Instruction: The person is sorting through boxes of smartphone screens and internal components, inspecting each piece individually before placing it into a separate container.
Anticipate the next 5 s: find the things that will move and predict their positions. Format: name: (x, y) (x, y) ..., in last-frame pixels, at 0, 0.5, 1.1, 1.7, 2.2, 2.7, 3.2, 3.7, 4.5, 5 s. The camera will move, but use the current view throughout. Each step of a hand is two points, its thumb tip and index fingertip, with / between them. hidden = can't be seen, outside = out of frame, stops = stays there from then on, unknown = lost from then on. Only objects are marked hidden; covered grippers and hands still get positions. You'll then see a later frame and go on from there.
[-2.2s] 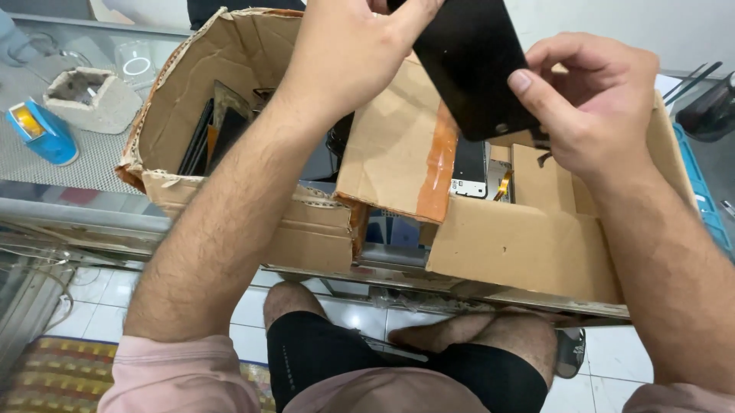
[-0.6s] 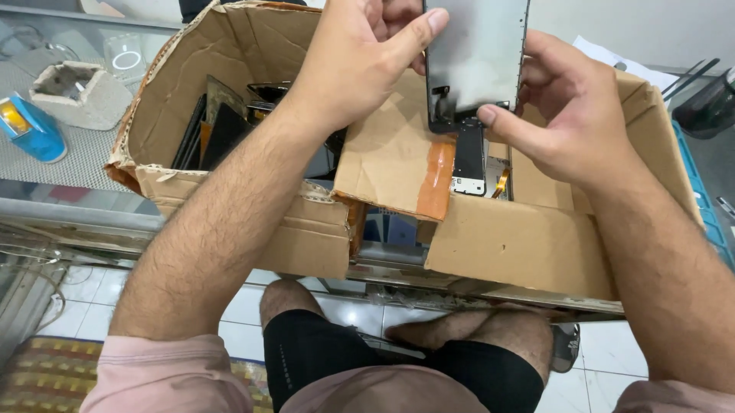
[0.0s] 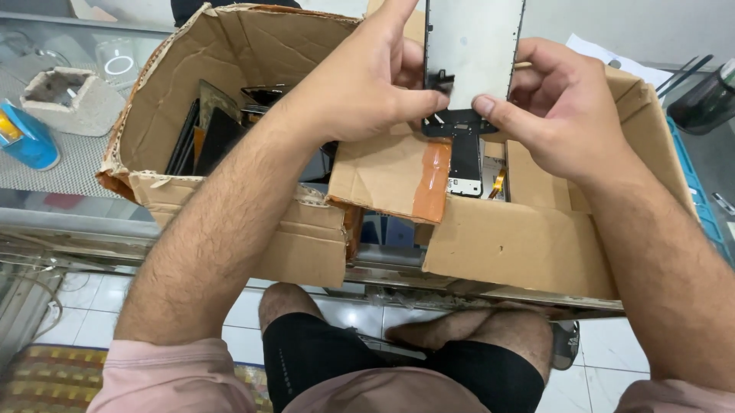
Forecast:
black-framed phone screen with metal backplate: (471, 52) (468, 46) (468, 49) (459, 52) (461, 51) (461, 48) (463, 48) (457, 51) outside outside
left hand: (446, 99)/outside (441, 86)/outside (439, 86)/(456, 13) (436, 91)/(459, 6) (454, 41)/(463, 29) (439, 103)/(460, 23) (440, 114)/(459, 18) (443, 85)/(458, 11) (418, 108)/(463, 1) (457, 151)/(469, 129)
right hand: (479, 102)/(481, 62) (496, 98)/(480, 58) (486, 95)/(476, 64) (484, 101)/(475, 49) (479, 100)/(484, 63) (476, 117)/(486, 58) (474, 122)/(483, 53) (472, 114)/(490, 40) (552, 65)/(550, 32) (552, 73)/(548, 40)

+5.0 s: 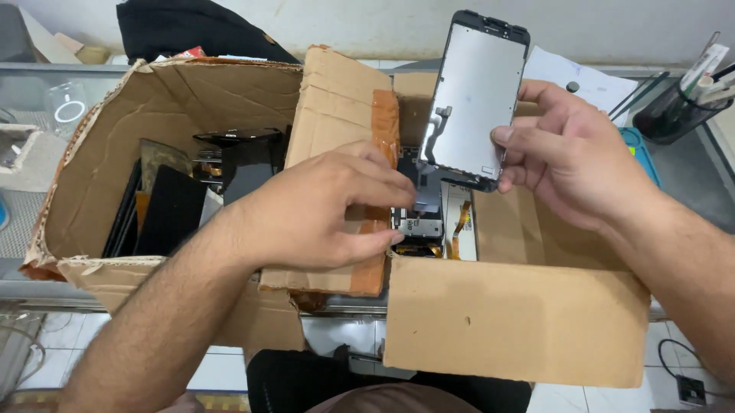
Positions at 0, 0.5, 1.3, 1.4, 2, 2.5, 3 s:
black-framed phone screen with metal backplate: (475, 101) (435, 146) (413, 203) (410, 203) (375, 300) stops
left hand: (399, 235)/(413, 206) (400, 225)/(432, 159) (381, 205)/(403, 202) (377, 206)/(401, 200) (191, 134)/(202, 136) (170, 148)/(166, 139) (153, 172)/(147, 170)
right hand: (497, 138)/(493, 99) (473, 158)/(480, 105) (433, 205)/(441, 170) (427, 201)/(442, 165) (431, 214)/(441, 148) outside outside

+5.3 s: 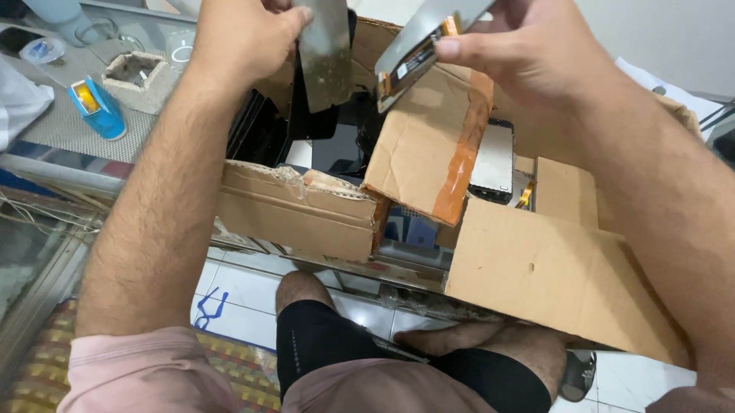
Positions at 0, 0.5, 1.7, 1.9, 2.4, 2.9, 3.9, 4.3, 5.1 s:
silver-backed phone screen with orange flex cable: (431, 34) (590, 76) (540, 61) (524, 57) (520, 60) (522, 63) stops
stained gray phone panel with copper back: (325, 48) (317, 87) (320, 103) stops
left hand: (311, 19)/(284, 36) (295, 70)/(295, 69) (497, 89)/(496, 90) (492, 78)/(486, 79) (491, 84)/(485, 84) stops
right hand: (444, 55)/outside (642, 90)/(572, 34) (598, 59)/(573, 55) (568, 84)/(559, 56) (542, 97)/(540, 75) (522, 118)/(533, 65) (519, 146)/(521, 79) (519, 149)/(521, 81) (519, 150)/(519, 75)

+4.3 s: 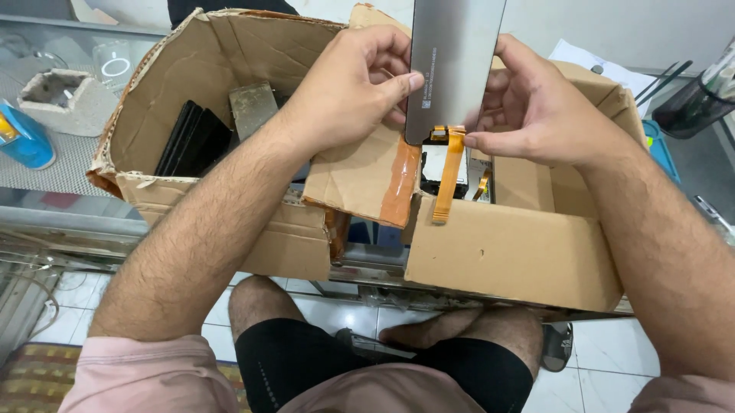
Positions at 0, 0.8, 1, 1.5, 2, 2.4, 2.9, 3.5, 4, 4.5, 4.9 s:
silver-backed phone screen with orange flex cable: (454, 55) (453, 57) (452, 56) (461, 60) (466, 138) (449, 152) stops
stained gray phone panel with copper back: (254, 111) (254, 111) (254, 111) (254, 111) (254, 111) (254, 111) (254, 111) (253, 136) (238, 132) (250, 61) (385, 93)
left hand: (424, 78)/(416, 80) (422, 80)/(415, 81) (423, 79)/(415, 79) (431, 80)/(430, 78) (402, 77)/(389, 81) (401, 83)/(386, 89) (269, 64)/(246, 61) (281, 120)/(234, 90) (272, 119)/(248, 135) (262, 60)/(266, 76) (361, 86)/(426, 21)
right hand: (463, 141)/(456, 72) (463, 142)/(454, 66) (463, 146)/(454, 71) (475, 101)/(462, 65) (478, 144)/(472, 146) (446, 124)/(490, 158) (456, 137)/(483, 138) (456, 157)/(478, 144) (456, 158)/(478, 144) (466, 143)/(487, 135) (467, 120)/(479, 107)

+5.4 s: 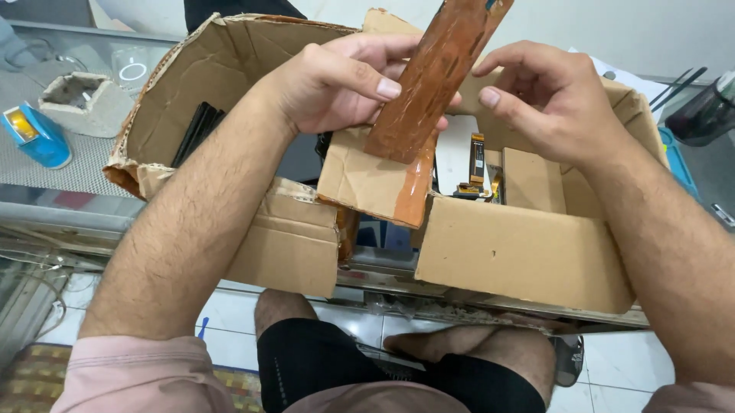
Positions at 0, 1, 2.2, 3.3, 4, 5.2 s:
stained gray phone panel with copper back: (436, 75) (459, 37) (456, 69) (460, 66) (539, 56) (460, 156)
left hand: (391, 97)/(461, 65) (413, 87)/outside (422, 111)/(436, 28) (413, 103)/(426, 29) (399, 77)/(387, 50) (288, 50)/(267, 45)
right hand: (482, 93)/(476, 78) (520, 100)/outside (456, 110)/(501, 24) (461, 107)/(507, 23) (578, 32)/(501, 37) (471, 152)/(510, 163)

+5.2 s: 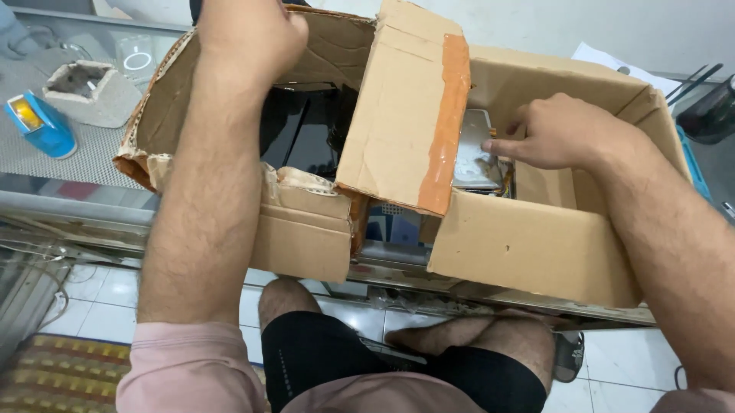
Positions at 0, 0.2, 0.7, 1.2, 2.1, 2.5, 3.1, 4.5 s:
black-backed phone screen with small silver connector: (281, 128) (280, 121) (275, 100) (269, 74) (410, 103) (423, 115) (516, 74) (488, 106)
left hand: (301, 38)/(279, 33) (290, 90)/(280, 91) (310, 121)/(292, 118) (300, 21)/(273, 9) (375, 66)/(448, 85) (395, 70)/(441, 82) (435, 105)/(425, 61) (437, 121)/(450, 111)
right hand: (486, 146)/(524, 158) (485, 154)/(513, 150) (485, 155)/(506, 144) (490, 145)/(516, 140) (444, 156)/(438, 150) (478, 139)/(523, 84) (552, 125)/(561, 94) (473, 173)/(510, 132)

